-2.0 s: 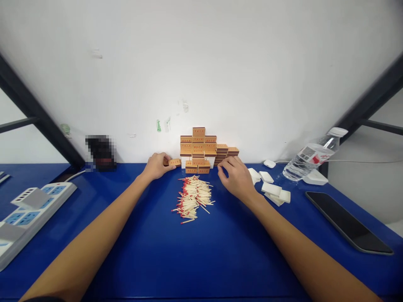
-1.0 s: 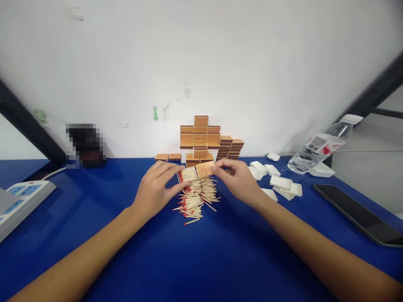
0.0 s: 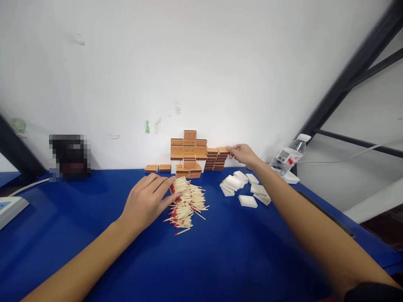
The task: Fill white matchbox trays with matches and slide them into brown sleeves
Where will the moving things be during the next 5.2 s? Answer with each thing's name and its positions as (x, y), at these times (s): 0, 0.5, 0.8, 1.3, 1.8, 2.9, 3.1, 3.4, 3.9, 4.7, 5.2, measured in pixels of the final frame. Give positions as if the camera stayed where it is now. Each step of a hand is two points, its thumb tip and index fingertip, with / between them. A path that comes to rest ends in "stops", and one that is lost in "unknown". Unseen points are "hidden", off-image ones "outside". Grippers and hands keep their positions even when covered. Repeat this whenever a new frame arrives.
white matchbox tray: (180, 185) (188, 194) (194, 199) (200, 194) (205, 194) (219, 184) (222, 197) (223, 201) (231, 205) (243, 199) (245, 201)
left hand: (178, 193)/(178, 180) (189, 206)/(189, 189) (194, 212)/(194, 192) (206, 238)/(203, 222) (205, 235)/(200, 220) (210, 246)/(211, 216) (212, 245)/(211, 217) (189, 204)/(192, 195) (168, 183)/(171, 177) (168, 183)/(170, 179) (164, 180)/(163, 176)
right hand: (225, 148)/(227, 146) (205, 173)/(206, 178) (194, 194)/(198, 202) (202, 196)/(203, 198) (204, 196)/(204, 197) (221, 181)/(225, 186) (224, 192)/(228, 195) (224, 196)/(222, 193) (237, 196)/(234, 198) (238, 192)/(234, 192) (248, 173)/(248, 176)

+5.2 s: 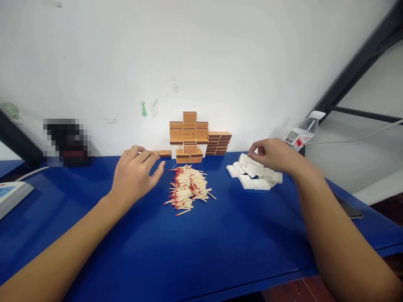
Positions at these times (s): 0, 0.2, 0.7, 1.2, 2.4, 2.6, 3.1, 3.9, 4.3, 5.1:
brown matchbox sleeve: (152, 154) (152, 154) (152, 154) (153, 155) (190, 173) (189, 175) (197, 167) (218, 129) (214, 130) (214, 130)
white matchbox tray: hidden hidden hidden hidden hidden (178, 178) (181, 170) stops
left hand: (162, 164)/(161, 160) (158, 161)/(157, 156) (151, 159)/(152, 150) (152, 160)/(152, 153) (189, 183)/(191, 163) (191, 185)/(193, 165) (184, 177)/(182, 163) stops
right hand: (251, 155)/(251, 158) (245, 155)/(248, 158) (227, 160)/(231, 164) (227, 160)/(229, 164) (197, 170)/(199, 174) (194, 176)/(197, 181) (201, 164)/(207, 173) (218, 127)/(219, 128) (215, 129)/(216, 129) (211, 141)/(215, 147)

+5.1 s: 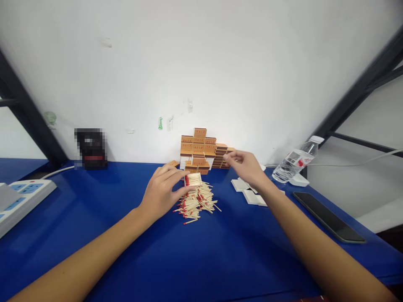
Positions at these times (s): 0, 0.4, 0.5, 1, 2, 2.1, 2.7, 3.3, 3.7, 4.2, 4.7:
brown matchbox sleeve: (173, 164) (173, 164) (173, 164) (173, 164) (173, 164) (173, 164) (173, 164) (173, 164) (174, 164) (171, 164) (213, 180)
white matchbox tray: (193, 180) (200, 187) (201, 186) (208, 178) (206, 181) (207, 180) (233, 172) (239, 195) stops
left hand: (195, 188)/(192, 175) (200, 197)/(198, 180) (200, 196)/(199, 179) (208, 216)/(208, 197) (204, 203)/(206, 195) (203, 201)/(205, 194) (190, 183)/(192, 181) (170, 170)/(168, 165) (175, 174)/(178, 168) (173, 173)/(174, 167) (205, 197)/(215, 193)
right hand: (220, 156)/(224, 161) (202, 182)/(201, 188) (204, 180)/(204, 186) (209, 179)/(209, 182) (211, 184)/(209, 181) (211, 183)/(209, 180) (239, 170)/(240, 173) (241, 191)/(241, 191) (232, 188)/(233, 191) (231, 180)/(231, 185) (213, 177)/(207, 178)

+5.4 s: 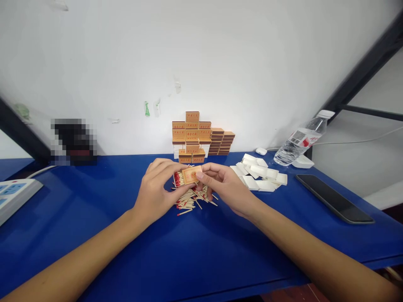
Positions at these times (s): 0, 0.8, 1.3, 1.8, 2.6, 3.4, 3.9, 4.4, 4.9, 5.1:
brown matchbox sleeve: (192, 174) (234, 125) (229, 130) stops
white matchbox tray: (180, 179) (180, 166) (182, 168) (193, 182) (190, 165) (186, 168) (185, 165) (158, 161) (148, 172) (149, 172)
left hand: (193, 182)/(189, 168) (183, 176)/(179, 159) (186, 179)/(180, 162) (196, 195)/(194, 173) (189, 184)/(188, 178) (181, 173)/(182, 165) (180, 169)/(179, 167) (153, 159)/(151, 164) (149, 163)/(141, 171) (164, 168)/(160, 170)
right hand: (196, 173)/(196, 177) (236, 122)/(237, 128) (232, 127)/(234, 132) (193, 177)/(198, 186) (193, 168)/(193, 168) (191, 172)/(190, 167) (196, 166)/(195, 165) (214, 157)/(213, 159) (214, 159)/(214, 162) (212, 162)/(212, 165)

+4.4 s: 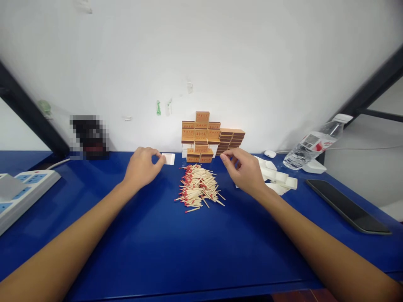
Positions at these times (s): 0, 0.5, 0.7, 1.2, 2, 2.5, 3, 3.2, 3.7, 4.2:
white matchbox tray: (167, 159) (158, 169) (158, 169) (158, 170) (159, 170) (159, 170) (159, 170) (159, 170) (158, 170) (170, 159)
left hand: (162, 157)/(160, 161) (159, 160)/(151, 167) (174, 166)/(169, 167) (161, 161)/(155, 165) (158, 157)/(164, 158) (154, 160)/(158, 164) (160, 163)/(166, 167) (165, 166)/(169, 166) (156, 176)/(153, 167) (167, 167)/(163, 159)
right hand: (223, 157)/(222, 160) (223, 159)/(222, 162) (221, 162)/(220, 165) (222, 165)/(222, 168) (243, 153)/(244, 158) (241, 159)/(242, 163) (233, 164)/(234, 167) (230, 167)/(229, 170) (242, 169)/(238, 171) (204, 172)/(199, 167)

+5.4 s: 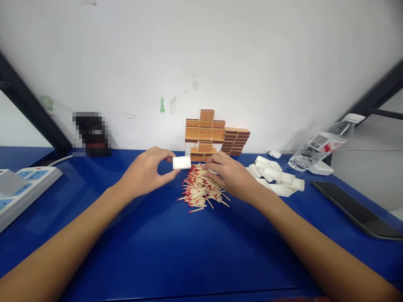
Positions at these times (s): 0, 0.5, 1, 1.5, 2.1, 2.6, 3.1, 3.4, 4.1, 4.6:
white matchbox tray: (181, 163) (185, 166) (189, 168) (198, 179) (202, 180) (211, 211) (207, 213) (208, 213) (207, 215) (205, 215)
small bunch of red-tipped matches: hidden hidden (212, 167) (206, 176) (205, 183) (213, 216) (207, 216) (207, 216) (207, 218) (205, 220)
left hand: (178, 169)/(176, 161) (181, 173)/(180, 164) (183, 175)/(183, 165) (191, 186)/(192, 175) (200, 189)/(197, 179) (204, 222)/(201, 209) (203, 226)/(200, 210) (206, 228)/(199, 209) (205, 224)/(202, 210) (206, 226)/(203, 208)
right hand: (205, 173)/(201, 172) (204, 173)/(205, 175) (215, 169)/(215, 170) (209, 177)/(209, 177) (212, 181)/(208, 182) (227, 220)/(221, 214) (222, 217)/(222, 221) (221, 214)/(217, 216) (213, 215)/(215, 222) (212, 219)/(217, 226)

